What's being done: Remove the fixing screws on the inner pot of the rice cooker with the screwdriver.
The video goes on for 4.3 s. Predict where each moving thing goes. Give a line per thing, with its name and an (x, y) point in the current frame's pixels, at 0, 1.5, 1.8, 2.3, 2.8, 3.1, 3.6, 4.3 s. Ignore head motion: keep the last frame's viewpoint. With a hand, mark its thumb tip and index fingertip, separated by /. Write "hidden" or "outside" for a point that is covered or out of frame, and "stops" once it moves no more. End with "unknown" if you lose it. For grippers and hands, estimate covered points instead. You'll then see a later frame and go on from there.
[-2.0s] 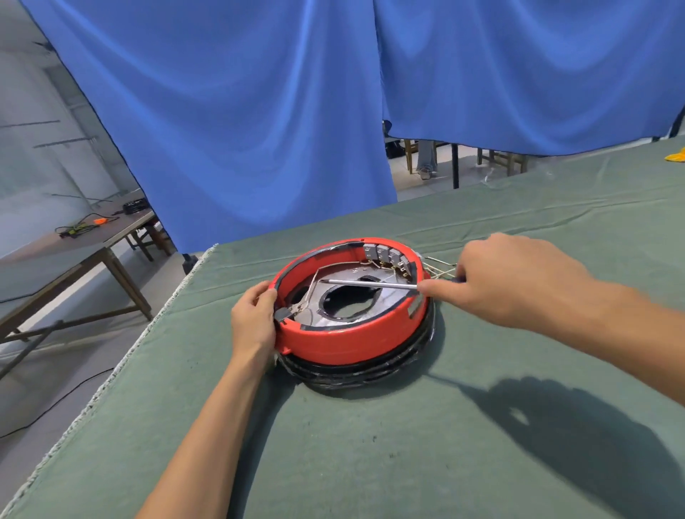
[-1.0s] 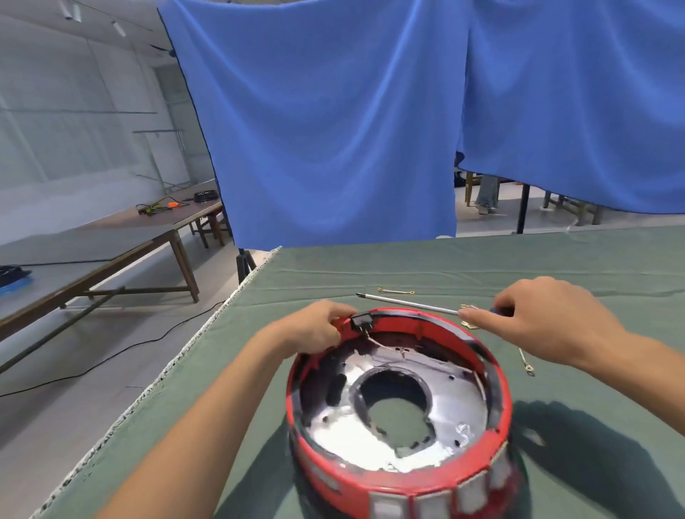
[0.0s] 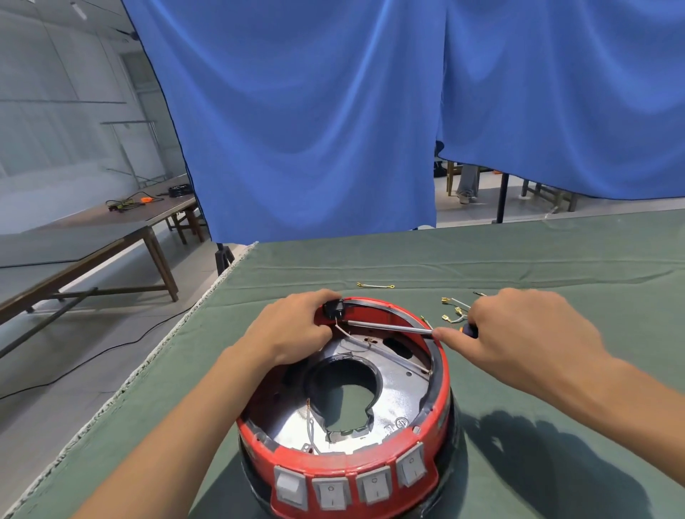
red and black round cooker base: (347, 409) (346, 407) (345, 408) (345, 407) (346, 406) (347, 416) (345, 416) (340, 396)
screwdriver with black and orange handle: (445, 334) (444, 311) (449, 318) (444, 314) (432, 327) (428, 322) (429, 321) (482, 254)
long white wire with ring terminals: (390, 355) (390, 355) (390, 355) (390, 355) (387, 361) (387, 349) (372, 339) (399, 228)
left hand: (323, 328)/(344, 291) (306, 317)/(335, 301) (307, 313)/(335, 303) (316, 304)/(334, 296) (358, 332)/(358, 338) (353, 328)/(352, 336) (325, 314)/(313, 334) (324, 265)/(325, 278)
right hand: (430, 325)/(502, 338) (444, 314)/(491, 306) (450, 323)/(499, 319) (434, 308)/(495, 338) (406, 344)/(447, 362) (408, 343)/(442, 357) (406, 341)/(429, 360) (440, 252)/(419, 282)

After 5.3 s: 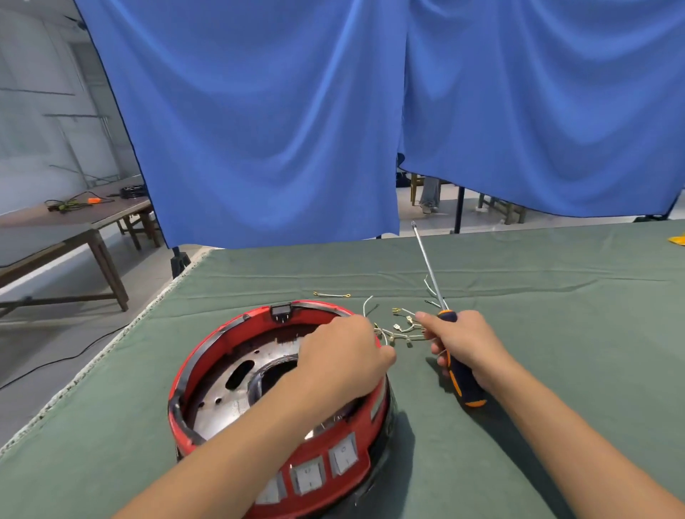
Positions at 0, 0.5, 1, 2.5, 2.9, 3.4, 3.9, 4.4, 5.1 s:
red and black round cooker base: (280, 407) (286, 335) (279, 332) (265, 324) (269, 325) (270, 329) (282, 327) (277, 332) (273, 332)
screwdriver with black and orange handle: (443, 306) (404, 310) (395, 359) (399, 360) (395, 372) (393, 367) (391, 339) (408, 361) (404, 335)
long white wire with ring terminals: (401, 334) (421, 330) stops
left hand: (382, 340)/(356, 355) (340, 293)/(333, 316) (268, 297)/(276, 302) (275, 318)/(278, 348) (278, 318)/(279, 348) (254, 317)/(263, 303) (257, 327)/(265, 346) (258, 329)/(273, 335) (269, 327)/(272, 357)
right hand: (413, 312)/(425, 336) (382, 316)/(402, 335) (393, 372)/(434, 379) (397, 359)/(462, 379) (392, 376)/(443, 406) (384, 364)/(453, 395) (386, 310)/(417, 334) (424, 337)/(448, 368) (413, 306)/(441, 326)

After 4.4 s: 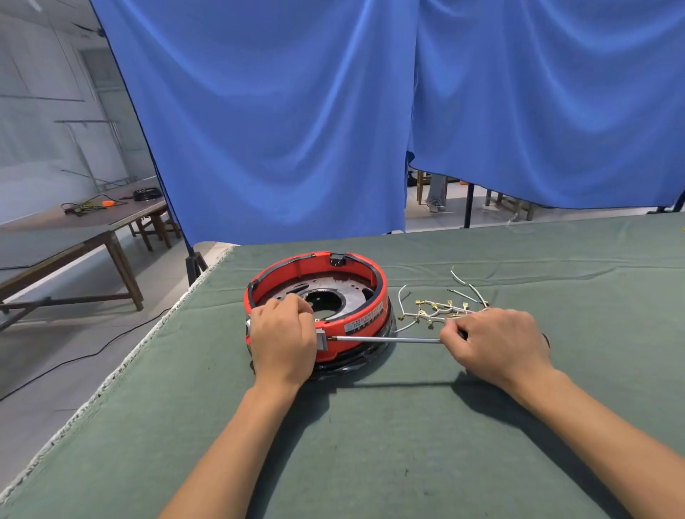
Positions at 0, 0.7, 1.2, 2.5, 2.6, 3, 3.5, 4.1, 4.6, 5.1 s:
screwdriver with black and orange handle: (439, 340) (434, 317) (420, 287) (409, 274) (404, 268) (419, 284) (438, 316) (436, 317) (413, 283) (409, 268)
left hand: (299, 311)/(311, 318) (311, 309)/(311, 338) (310, 315)/(311, 341) (307, 312)/(309, 336) (307, 311)/(309, 335) (300, 307)/(308, 327) (290, 308)/(296, 331) (290, 310)/(296, 334) (290, 310)/(298, 330) (291, 308)/(301, 327)
right hand: (454, 318)/(478, 346) (442, 290)/(470, 307) (428, 258)/(457, 281) (415, 244)/(442, 260) (407, 237)/(433, 251) (426, 256)/(454, 273) (443, 291)/(473, 307) (442, 294)/(471, 310) (417, 255)/(442, 272) (415, 238)/(440, 254)

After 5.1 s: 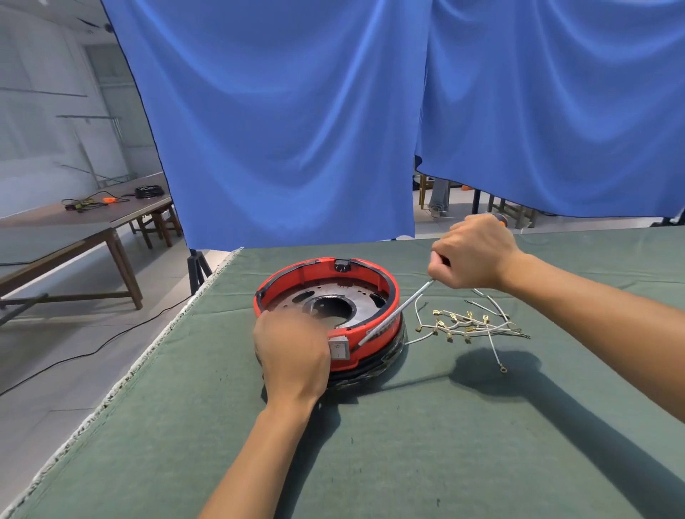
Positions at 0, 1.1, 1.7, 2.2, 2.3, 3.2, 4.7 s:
screwdriver with black and orange handle: (432, 280) (409, 287) (406, 236) (375, 240) (366, 236) (369, 234) (312, 253)
left hand: (310, 320)/(319, 340) (363, 307)/(352, 325) (307, 318)/(329, 331) (310, 314)/(316, 336) (310, 313)/(315, 336) (307, 312)/(315, 329) (310, 319)/(317, 343)
right hand: (440, 249)/(466, 267) (422, 255)/(424, 269) (415, 187)/(409, 206) (372, 187)/(384, 210) (360, 182)/(373, 202) (367, 178)/(378, 199) (288, 210)/(310, 216)

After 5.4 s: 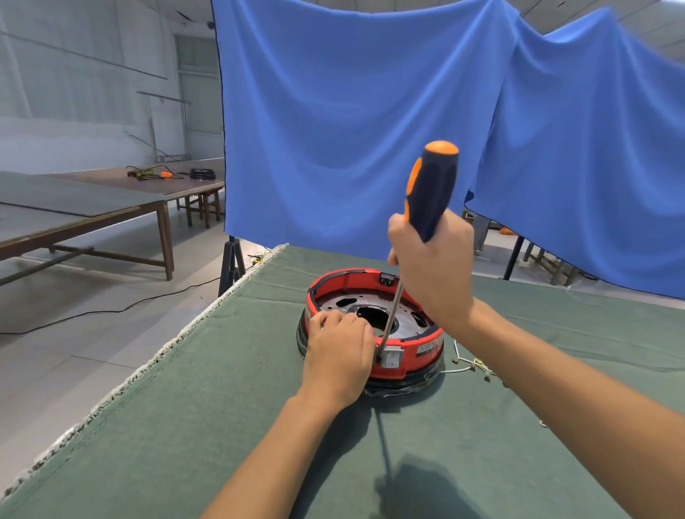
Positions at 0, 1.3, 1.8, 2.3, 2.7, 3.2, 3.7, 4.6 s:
screwdriver with black and orange handle: (405, 273) (358, 273) (405, 270) (534, 327) (523, 340) (517, 354) (492, 336) (493, 360)
left hand: (365, 320)/(366, 340) (359, 333)/(365, 345) (361, 320)/(366, 340) (386, 344)/(391, 329) (413, 381)/(408, 334) (395, 393)/(401, 337) (396, 393)/(401, 337) (397, 385)/(397, 337)
right hand: (397, 221)/(412, 241) (332, 229)/(359, 232) (397, 218)/(409, 237) (572, 292)/(558, 306) (559, 314)/(547, 326) (552, 334)/(543, 344) (524, 312)/(514, 321) (532, 341)/(520, 347)

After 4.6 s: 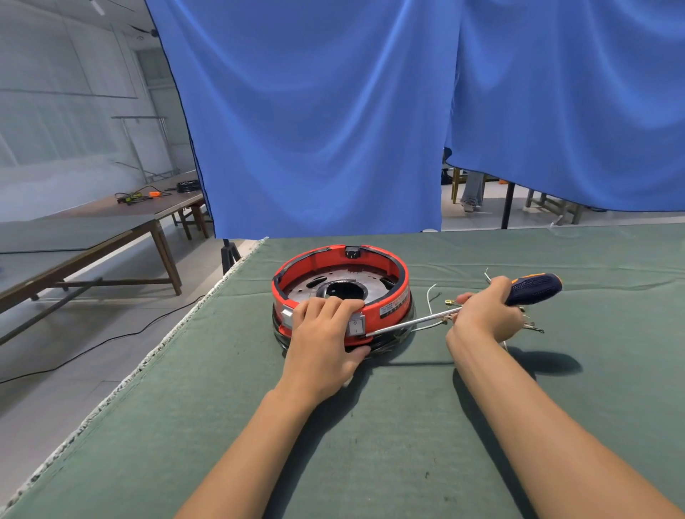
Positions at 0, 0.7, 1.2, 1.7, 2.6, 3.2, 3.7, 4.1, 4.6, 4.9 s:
red and black round cooker base: (341, 300) (341, 299) (340, 300) (339, 298) (336, 298) (343, 304) (338, 306) (338, 306) (336, 304) (323, 305)
screwdriver with black and orange handle: (458, 310) (441, 271) (431, 262) (427, 312) (442, 318) (466, 319) (463, 330) (447, 350) (475, 317) (469, 304)
gray rocker switch: (356, 324) (356, 324) (356, 324) (356, 324) (358, 321) (370, 330) (362, 305) (377, 305) hidden hidden
left hand: (365, 351)/(358, 306) (366, 349)/(361, 306) (365, 347)/(360, 306) (366, 343)/(362, 303) (368, 333)/(363, 299) (379, 342)/(380, 311) (379, 305)/(370, 287) (394, 310)/(379, 278) (364, 333)/(351, 313) (358, 326)/(346, 307)
right hand: (492, 284)/(481, 292) (464, 228)/(456, 241) (445, 205)/(446, 219) (458, 285)/(446, 294) (465, 298)/(457, 305) (490, 299)/(484, 307) (429, 273)/(442, 277) (375, 290)/(389, 305) (443, 316)/(453, 310) (446, 295)/(458, 299)

